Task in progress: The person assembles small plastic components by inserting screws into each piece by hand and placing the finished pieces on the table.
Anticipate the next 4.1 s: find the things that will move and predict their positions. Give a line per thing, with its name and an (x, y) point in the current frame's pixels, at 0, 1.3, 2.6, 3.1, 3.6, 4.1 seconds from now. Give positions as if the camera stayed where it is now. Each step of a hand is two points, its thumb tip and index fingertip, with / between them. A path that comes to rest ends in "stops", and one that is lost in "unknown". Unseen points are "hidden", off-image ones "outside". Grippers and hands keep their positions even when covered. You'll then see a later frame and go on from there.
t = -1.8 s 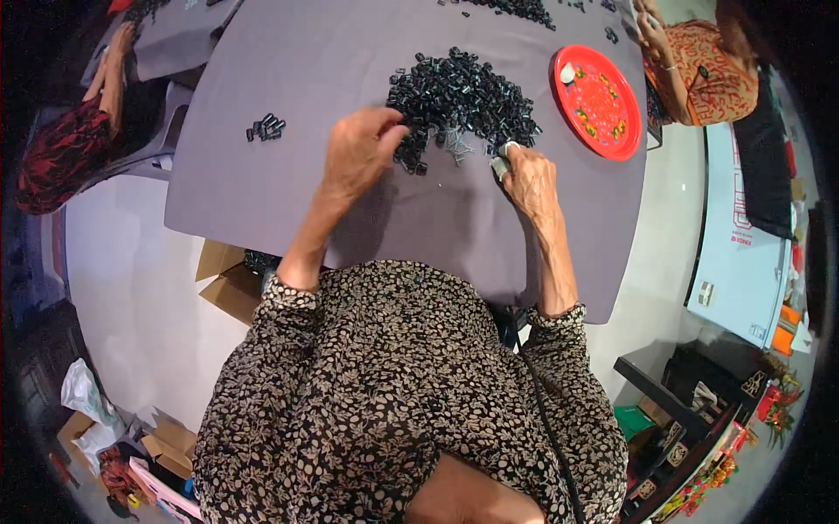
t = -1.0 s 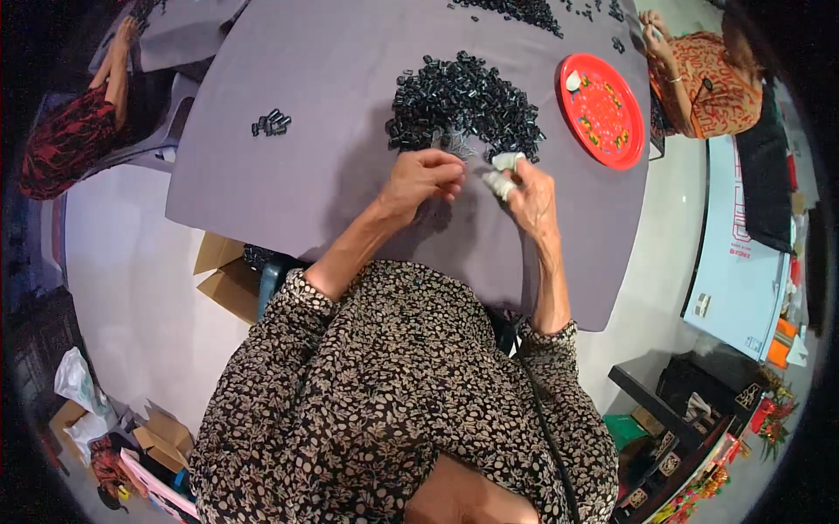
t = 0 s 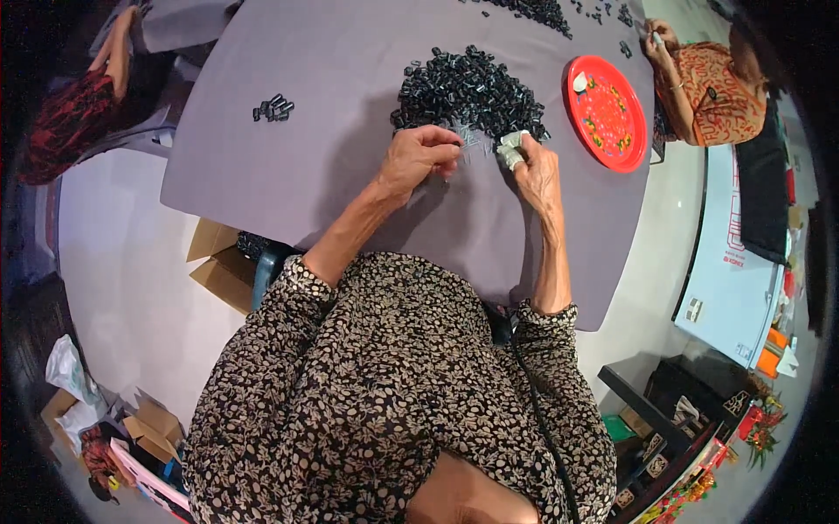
left hand: (459, 150)/(459, 144) (462, 147)/(464, 142) (467, 134)/(466, 128) (486, 141)/(487, 133) (485, 128)/(485, 122) (487, 135)/(488, 125)
right hand: (516, 153)/(514, 147) (510, 166)/(515, 158) (497, 157)/(496, 148) (512, 163)/(508, 145) (521, 138)/(511, 132) (508, 153)/(499, 150)

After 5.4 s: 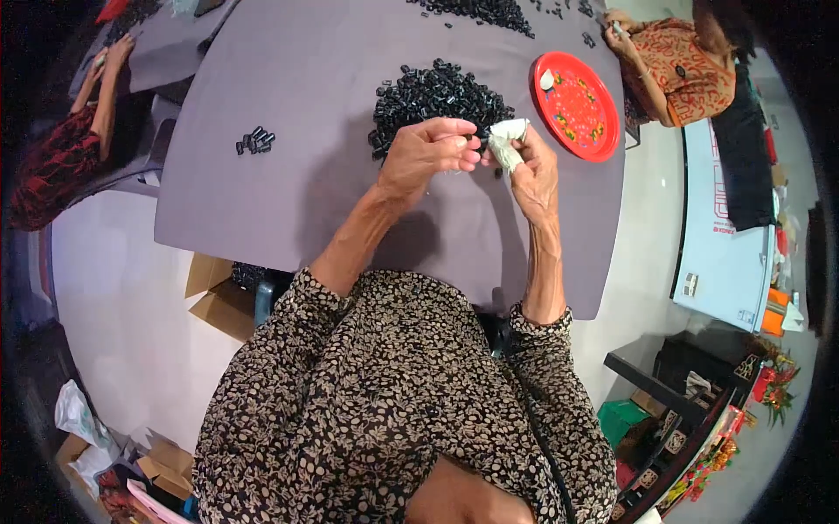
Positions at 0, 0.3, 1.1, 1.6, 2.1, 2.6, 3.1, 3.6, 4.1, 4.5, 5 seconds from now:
small black plastic piece: (475, 140) (475, 125) (480, 119) (495, 112) (489, 73) (494, 93) (524, 117) (517, 114) (510, 110) stops
small black plastic piece: hidden hidden hidden hidden hidden (530, 139) (553, 116) (539, 109) (523, 106) (515, 107) (510, 110)
thin metal screw: hidden hidden hidden hidden (493, 64) (499, 86) (533, 113) (527, 111) hidden hidden hidden
left hand: (464, 140)/(471, 129) (468, 128)/(476, 116) (471, 123)/(480, 109) (481, 114)/(486, 105) (483, 77)/(487, 68) (491, 97)/(494, 87) (516, 122)/(523, 113) (508, 121)/(515, 111) (503, 119)/(508, 106) (499, 118)/(504, 107) (499, 115)/(501, 110)
right hand: (501, 145)/(495, 136) (505, 134)/(499, 117) (511, 137)/(502, 110) (520, 118)/(512, 100) (504, 178)/(507, 169) (537, 141)/(522, 133) (574, 122)/(543, 105) (546, 117)/(534, 95) (529, 117)/(525, 94) (525, 120)/(517, 98) (531, 135)/(516, 98)

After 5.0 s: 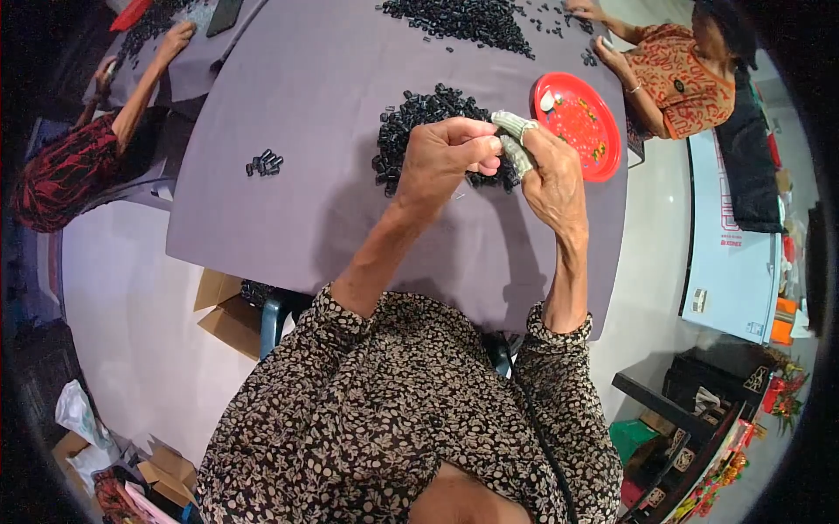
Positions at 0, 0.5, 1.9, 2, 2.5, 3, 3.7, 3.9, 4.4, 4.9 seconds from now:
left hand: (493, 139)/(496, 134) (492, 137)/(498, 137) (513, 167)/(512, 173) (512, 168)/(511, 174) (429, 144)/(427, 141) (278, 161)/(269, 157) (406, 168)/(402, 162) (425, 177)/(423, 169) (470, 177)/(471, 168) (468, 171)/(470, 169)
right hand: (525, 157)/(509, 121) (507, 157)/(510, 134) (500, 180)/(524, 172) (503, 179)/(523, 174) (495, 171)/(515, 160) (523, 199)/(520, 193) (481, 185)/(480, 178) (483, 186)/(484, 180) (496, 185)/(488, 177) (484, 171)/(479, 173)

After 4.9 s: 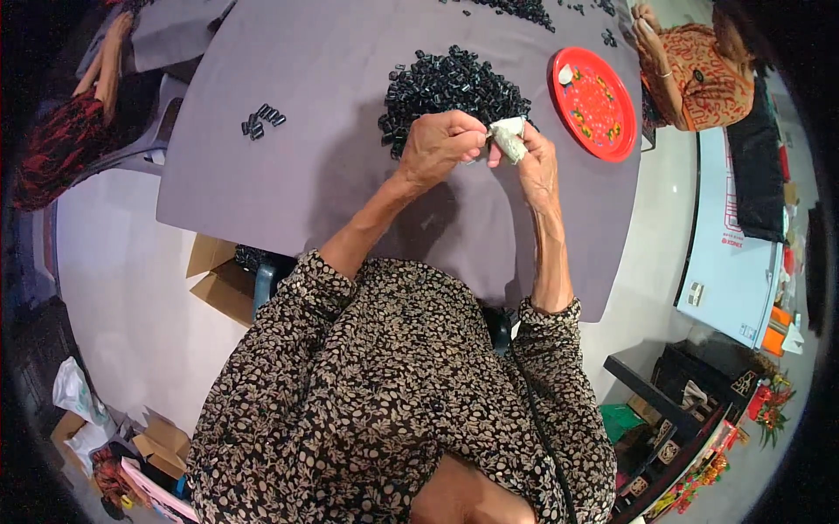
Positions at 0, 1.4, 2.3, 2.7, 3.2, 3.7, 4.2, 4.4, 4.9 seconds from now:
small black plastic piece: (493, 131) hidden hidden hidden hidden hidden (529, 120) (529, 104) (527, 105)
left hand: (482, 136)/(484, 135) (468, 148)/(473, 129) (455, 193)/(460, 175) (458, 152)/(466, 145) (467, 146)/(464, 147) (479, 125)/(481, 123) (498, 108)/(506, 103) (503, 103)/(513, 98) (511, 102)/(515, 97)
right hand: (498, 137)/(493, 139) (517, 165)/(513, 160) (523, 164)/(518, 159) (523, 163)/(518, 157) (522, 162)/(515, 157) (521, 161)/(515, 157) (540, 128)/(538, 113) (541, 123)/(541, 105) (552, 128)/(544, 102)

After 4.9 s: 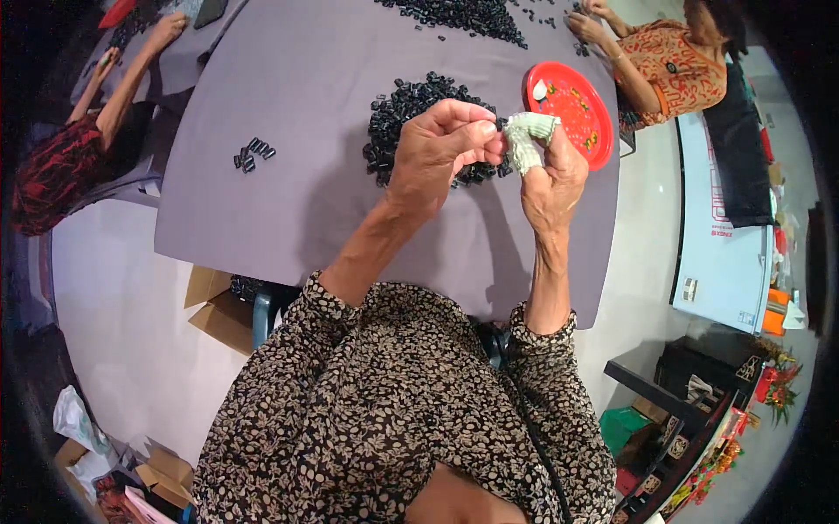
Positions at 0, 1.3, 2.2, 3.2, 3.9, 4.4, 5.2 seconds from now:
small black plastic piece: (501, 124) (442, 66) (481, 99) (513, 116) (509, 111) (500, 112) (488, 113)
small black plastic piece: hidden hidden (511, 113) (541, 108) (520, 105) (507, 110) (494, 114)
thin metal screw: hidden (451, 59) (489, 94) (522, 114) hidden hidden hidden
left hand: (485, 124)/(489, 118) (436, 69)/(442, 63) (477, 105)/(479, 95) (505, 123)/(510, 114) (503, 120)/(508, 108) (497, 120)/(500, 106) (477, 104)/(490, 114)
right hand: (526, 144)/(517, 120) (469, 159)/(456, 145) (526, 117)/(513, 107) (555, 116)/(541, 100) (533, 115)/(534, 97) (518, 120)/(520, 97) (505, 138)/(500, 105)

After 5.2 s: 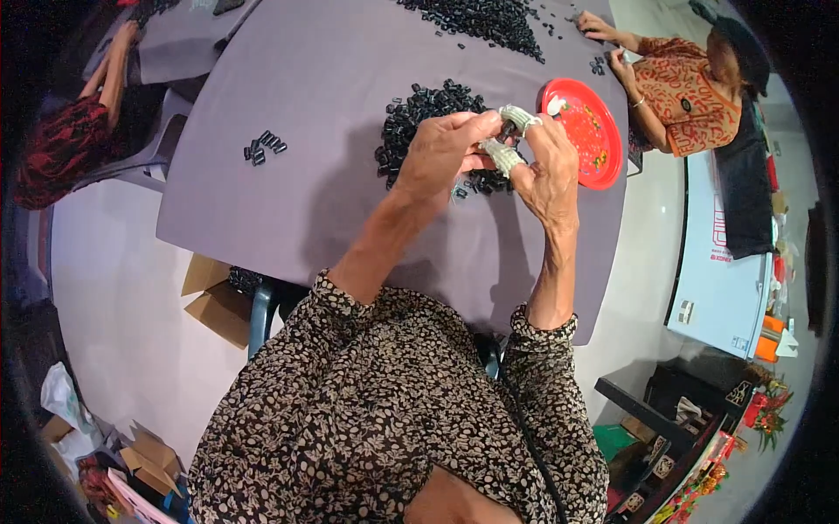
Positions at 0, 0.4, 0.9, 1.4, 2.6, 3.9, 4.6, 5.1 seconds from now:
small black plastic piece: (506, 128) hidden hidden hidden hidden (295, 142) stops
small black plastic piece: (511, 130) hidden hidden hidden hidden (299, 139) stops
left hand: (494, 117)/(505, 128) (500, 131)/(507, 135) (510, 143)/(510, 147) (519, 153)/(518, 158) (337, 132)/(332, 132) (470, 194)/(464, 197) (470, 201)/(468, 208) (453, 200)/(464, 179)
right hand: (518, 153)/(516, 120) (515, 157)/(512, 122) (519, 158)/(520, 136) (520, 162)/(532, 155) (522, 181)/(524, 174) (487, 208)/(496, 202) (491, 216)/(483, 204) (518, 196)/(516, 191)

